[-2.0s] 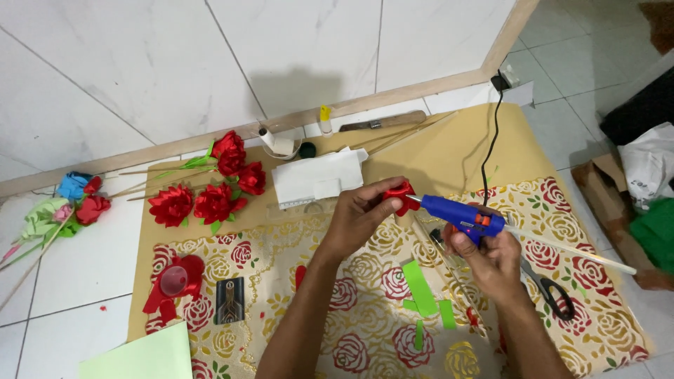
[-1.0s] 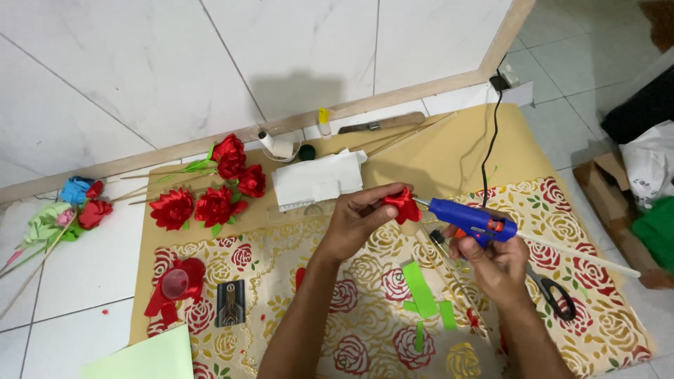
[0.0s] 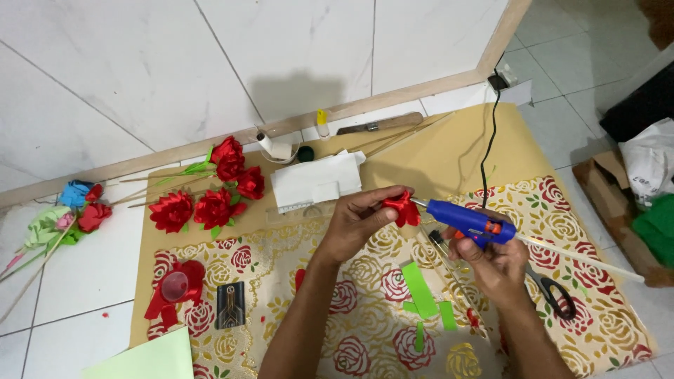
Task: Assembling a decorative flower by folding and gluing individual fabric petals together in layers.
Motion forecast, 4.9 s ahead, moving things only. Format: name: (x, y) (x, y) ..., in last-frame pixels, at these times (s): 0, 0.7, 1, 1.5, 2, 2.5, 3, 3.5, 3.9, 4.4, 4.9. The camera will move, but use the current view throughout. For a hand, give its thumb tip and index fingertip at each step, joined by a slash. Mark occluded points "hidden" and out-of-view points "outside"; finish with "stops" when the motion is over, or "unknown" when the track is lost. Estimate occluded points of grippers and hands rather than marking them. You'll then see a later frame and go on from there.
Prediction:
blue hot glue gun: (474, 221) (470, 224) (475, 226) (474, 230) (425, 221) (309, 317) stops
red satin flower on a tan tube: (403, 208) (404, 209) (404, 208) (400, 205) (353, 181) (251, 278) (259, 297) (282, 306) (304, 322) (316, 326) (309, 327)
red satin petal: hidden hidden hidden hidden (307, 284) (307, 284) (320, 280) (342, 273) (355, 301) (361, 316) (362, 361)
left hand: (397, 214)/(402, 187) (398, 214)/(403, 187) (398, 213)/(401, 185) (397, 209)/(400, 183) (349, 188)/(345, 157) (235, 284)/(235, 253) (240, 302)/(250, 266) (266, 308)/(278, 272) (292, 321)/(305, 287) (306, 327)/(316, 291) (298, 328)/(309, 292)
right hand: (460, 237)/(462, 223) (461, 239)/(469, 221) (465, 240)/(475, 221) (466, 247)/(475, 222) (427, 207)/(449, 191) (358, 262)/(353, 255) (317, 279)/(327, 265) (335, 291)/(344, 248) (357, 321)/(362, 300) (356, 342)/(376, 289) (361, 358)/(356, 374)

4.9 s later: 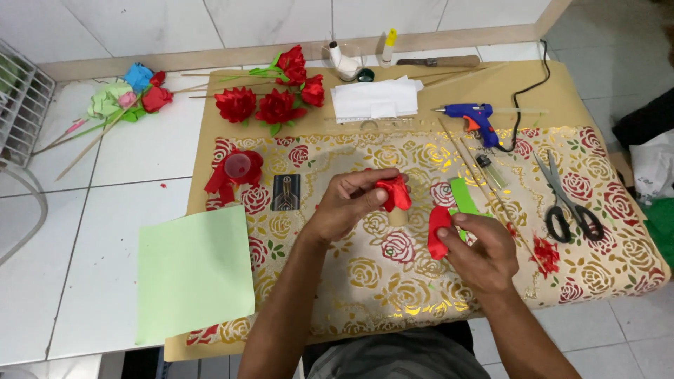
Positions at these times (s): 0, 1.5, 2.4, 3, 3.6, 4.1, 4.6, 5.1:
red satin flower on a tan tube: (395, 196) (401, 189) (407, 196) (411, 207) (409, 205) (411, 206) (415, 206) (417, 205)
red satin petal: (438, 232) (430, 193) (473, 199) (433, 191) (423, 195) (426, 196) stops
left hand: (389, 192)/(396, 168) (396, 196)/(397, 164) (402, 204)/(407, 166) (409, 212)/(415, 187) (412, 211)/(420, 185) (411, 210)/(419, 183) (415, 212)/(423, 185) (415, 213)/(422, 187)
right hand: (441, 225)/(439, 233) (403, 217)/(421, 205) (474, 211)/(491, 203) (442, 203)/(443, 185) (431, 207)/(429, 189) (432, 207)/(430, 189) (434, 212)/(430, 193) (438, 200)/(429, 189)

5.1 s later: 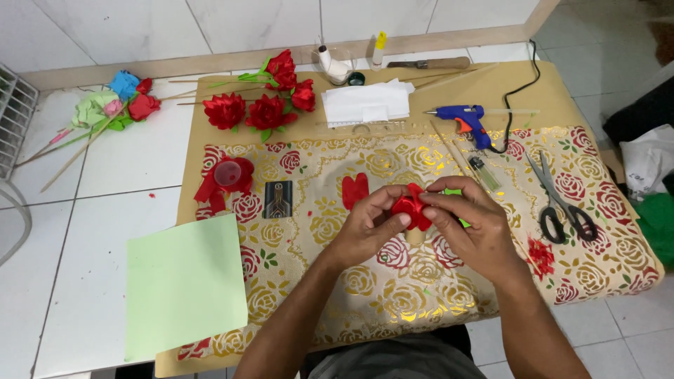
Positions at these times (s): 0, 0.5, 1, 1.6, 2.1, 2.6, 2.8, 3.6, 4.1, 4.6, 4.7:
left hand: (408, 218)/(414, 192) (410, 215)/(418, 191) (411, 216)/(419, 192) (415, 222)/(416, 181) (416, 224)/(415, 185) (419, 242)/(417, 205) (419, 239)/(417, 204) (418, 234)/(417, 198) (420, 234)/(419, 201) (413, 224)/(408, 191) (410, 220)/(403, 191)
right hand: (430, 205)/(421, 195) (425, 209)/(419, 194) (426, 206)/(415, 197) (428, 211)/(419, 208) (427, 213)/(422, 217) (428, 213)/(421, 214) (427, 221)/(416, 208) (431, 208)/(422, 200) (422, 214)/(430, 202) (442, 220)/(447, 220) (460, 230)/(452, 231)

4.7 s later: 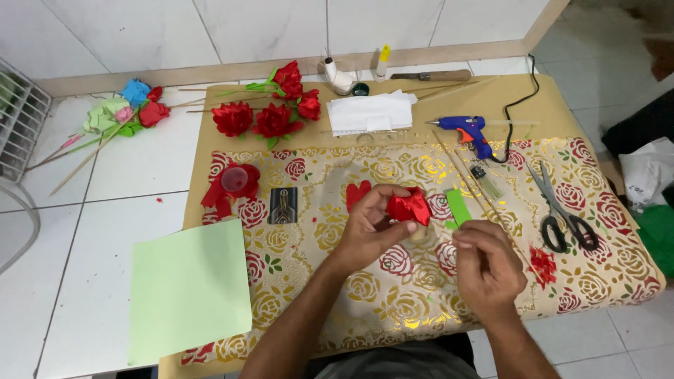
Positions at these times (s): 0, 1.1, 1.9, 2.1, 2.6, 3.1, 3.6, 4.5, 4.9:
left hand: (415, 225)/(409, 197) (420, 238)/(417, 205) (419, 232)/(414, 197) (411, 232)/(404, 196) (399, 219)/(389, 187) (408, 222)/(395, 193) (394, 202)/(405, 189) (389, 199)/(399, 195) (394, 212)/(412, 195)
right hand: (464, 236)/(457, 237) (426, 210)/(424, 203) (442, 216)/(422, 214) (447, 225)/(427, 227) (407, 243)/(425, 220) (412, 236)/(429, 219) (430, 230)/(428, 226) (433, 232)/(422, 234) (444, 239)/(431, 235)

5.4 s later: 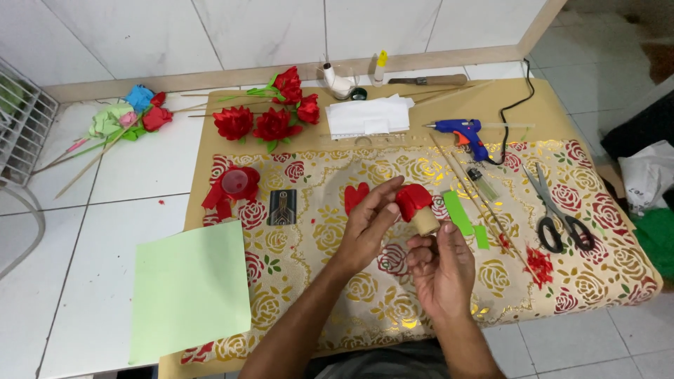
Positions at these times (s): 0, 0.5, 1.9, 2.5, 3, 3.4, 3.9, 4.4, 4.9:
red satin flower on a tan tube: (415, 204) (418, 206) (425, 245) (421, 244) (430, 240) (431, 248) (425, 282) (431, 283) (450, 273)
left hand: (395, 207)/(400, 180) (393, 205)/(408, 190) (416, 244)/(426, 237) (403, 225)/(409, 192) (392, 197)/(374, 168) (421, 252)/(427, 224) (428, 292)/(434, 270) (440, 303)/(441, 260) (450, 306)/(425, 242)
right hand: (446, 225)/(436, 232) (442, 231)/(428, 223) (421, 268)/(432, 231) (420, 266)/(437, 241) (432, 258)/(449, 239) (436, 269)/(442, 247) (430, 291)/(437, 278) (438, 302)/(448, 287) (445, 294)/(475, 291)

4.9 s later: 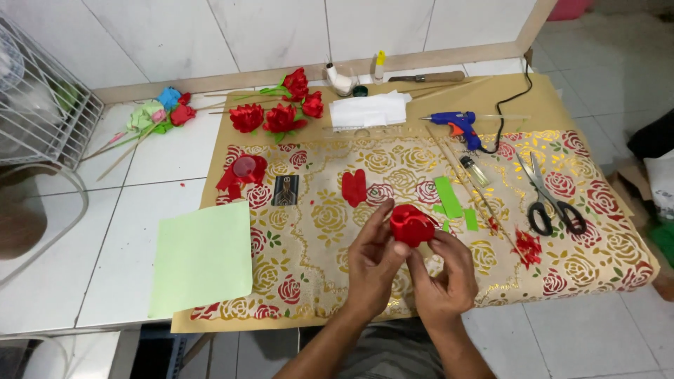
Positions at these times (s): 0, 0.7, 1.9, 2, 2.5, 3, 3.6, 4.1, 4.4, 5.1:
red satin flower on a tan tube: (412, 226) (404, 241) (427, 255) (428, 255) (433, 256) (433, 258) (431, 255) stops
left hand: (402, 246)/(392, 201) (405, 253)/(409, 240) (440, 274)/(428, 229) (439, 273)/(432, 233) (443, 278)/(430, 240) (440, 277)/(431, 242) (431, 266)/(427, 240) (434, 271)/(432, 243) (436, 270)/(427, 242) (436, 275)/(420, 232)
right hand: (411, 249)/(434, 243) (453, 232)/(442, 216) (450, 257)/(436, 253) (452, 259)/(434, 253) (456, 254)/(450, 266) (456, 255)/(444, 252) (454, 253)/(438, 242) (454, 257)/(437, 246) (448, 252)/(435, 242) (455, 257)/(440, 250)

